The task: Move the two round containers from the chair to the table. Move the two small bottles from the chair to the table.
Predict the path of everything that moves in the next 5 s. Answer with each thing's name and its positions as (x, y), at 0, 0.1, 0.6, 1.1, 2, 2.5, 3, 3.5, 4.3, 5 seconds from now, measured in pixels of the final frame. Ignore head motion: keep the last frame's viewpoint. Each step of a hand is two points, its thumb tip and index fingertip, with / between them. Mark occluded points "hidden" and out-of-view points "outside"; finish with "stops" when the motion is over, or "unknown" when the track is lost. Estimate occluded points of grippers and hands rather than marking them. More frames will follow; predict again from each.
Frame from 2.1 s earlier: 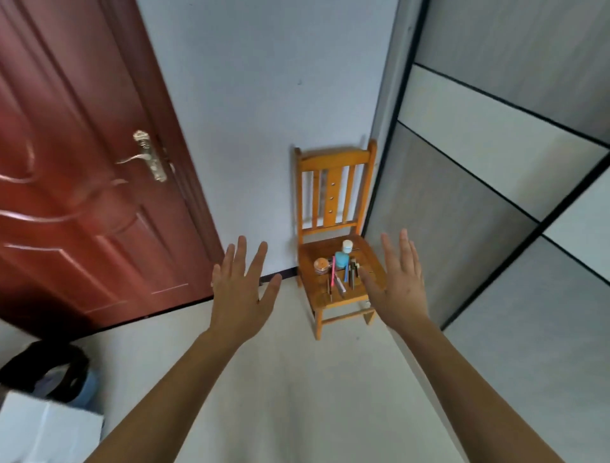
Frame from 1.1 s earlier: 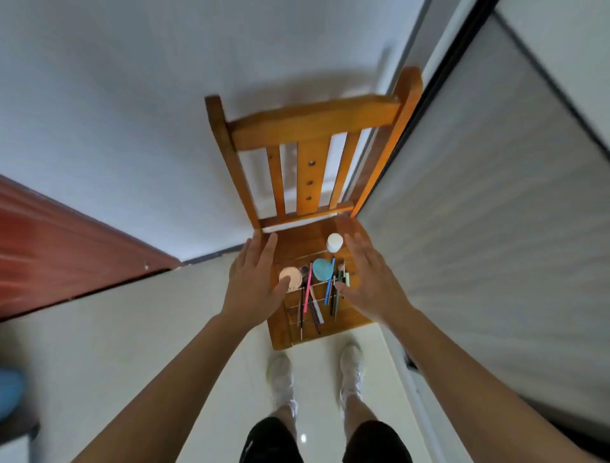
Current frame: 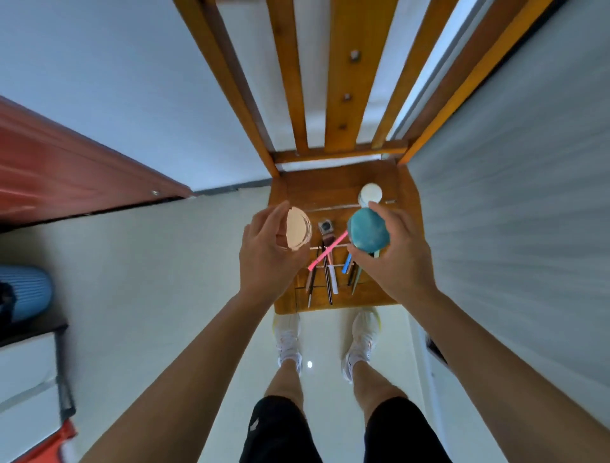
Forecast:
round jar with shiny rose-gold lid: (296, 229) (277, 229) hidden hidden hidden outside outside hidden hidden hidden
teal round jar: (368, 230) (369, 225) hidden hidden outside outside outside outside stops
left hand: (311, 248)/(285, 205) (299, 252)/(261, 199) unknown
right hand: (347, 247)/(372, 203) (345, 249)/(374, 190) unknown

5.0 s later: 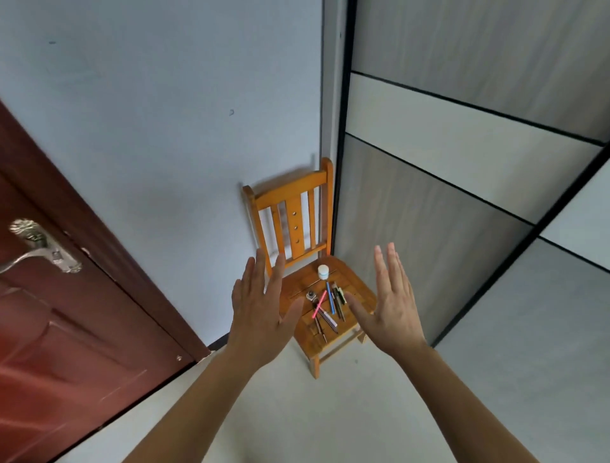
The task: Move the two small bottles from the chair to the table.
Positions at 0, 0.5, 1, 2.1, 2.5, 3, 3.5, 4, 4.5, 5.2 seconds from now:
small square glass pot with dark center: (311, 295) (311, 295) (311, 295) (295, 272) (263, 228) outside hidden hidden hidden hidden
small white jar: (323, 272) (323, 272) (323, 272) (323, 258) (297, 209) (181, 328) hidden hidden hidden hidden
left hand: (300, 295)/(279, 253) (292, 225)/(278, 205) (310, 258)/(293, 250) (299, 270)/(292, 271) (272, 227)/(258, 227) (154, 454)/outside unknown
right hand: (345, 290)/(380, 246) (320, 220)/(338, 195) (324, 257)/(329, 239) (319, 263)/(320, 249) (295, 216)/(290, 198) (195, 346)/(154, 316) unknown

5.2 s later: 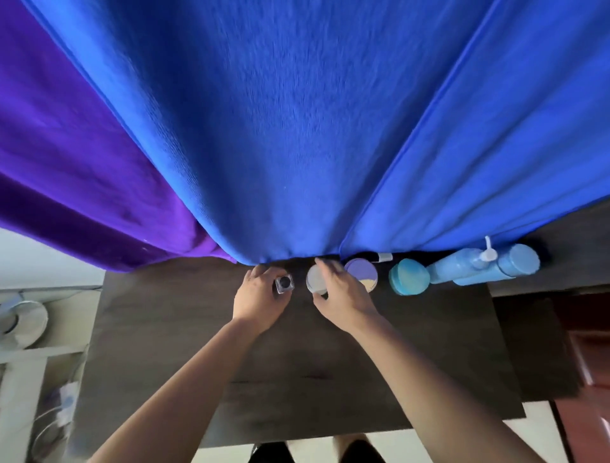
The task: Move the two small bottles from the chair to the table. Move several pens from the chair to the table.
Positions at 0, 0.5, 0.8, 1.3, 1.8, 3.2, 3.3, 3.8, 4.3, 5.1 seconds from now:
left hand: (290, 289)/(286, 273) (269, 297)/(260, 263) (339, 341)/(335, 288) outside unknown
right hand: (316, 291)/(318, 256) (337, 279)/(349, 248) (413, 364)/(444, 328) unknown

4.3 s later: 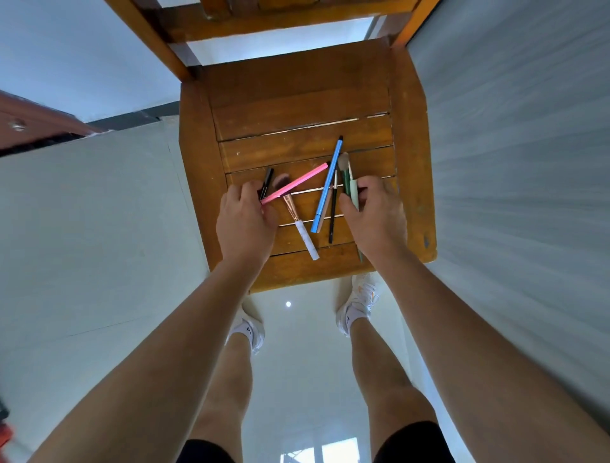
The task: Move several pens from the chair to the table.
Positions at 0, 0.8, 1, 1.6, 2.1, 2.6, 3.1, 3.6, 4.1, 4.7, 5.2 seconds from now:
pink pen and black pencil bunch: (291, 186) (276, 189) (282, 193) (274, 174) hidden hidden hidden hidden outside outside hidden
bunch of green pen and slim brushes: (351, 189) (352, 203) (352, 210) (370, 207) hidden hidden hidden hidden outside outside outside
left hand: (268, 199)/(257, 185) (250, 208)/(239, 190) (267, 209)/(250, 189) (246, 189)/(241, 178) unknown
right hand: (342, 190)/(356, 183) (341, 200)/(350, 203) (343, 206)/(351, 210) (358, 206)/(366, 215) unknown

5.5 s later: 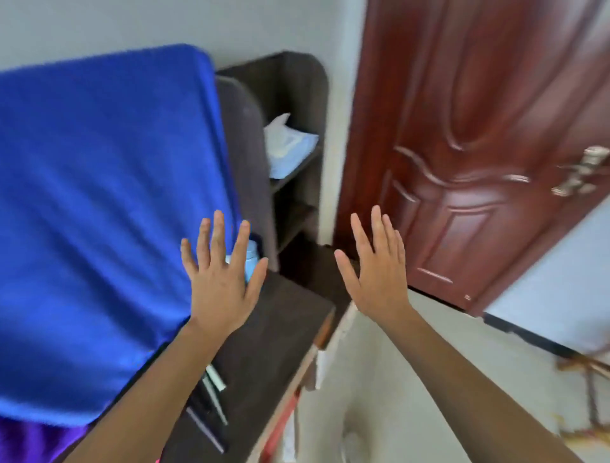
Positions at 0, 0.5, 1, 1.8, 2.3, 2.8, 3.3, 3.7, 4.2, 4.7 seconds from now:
left hand: (261, 258)/(243, 224) outside outside outside outside outside outside outside outside outside
right hand: (341, 252)/(356, 218) outside outside outside outside outside outside outside outside outside

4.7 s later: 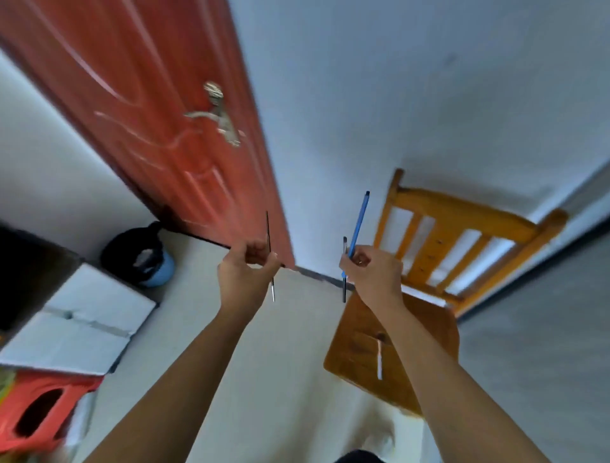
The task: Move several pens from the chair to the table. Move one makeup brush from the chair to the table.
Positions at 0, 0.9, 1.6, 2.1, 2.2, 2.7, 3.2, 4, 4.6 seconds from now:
thin liner brush and brown pencil bunch: (270, 254) outside outside outside outside outside outside hidden hidden
blue pen and thin black brush bunch: (356, 237) outside outside outside outside outside outside hidden hidden
left hand: (273, 259)/(268, 251) outside outside outside outside outside outside (79, 367)/(101, 318) (307, 301)/(320, 281)
right hand: (341, 255)/(343, 264) outside outside outside outside outside outside (161, 408)/(204, 387) (339, 344)/(375, 341)

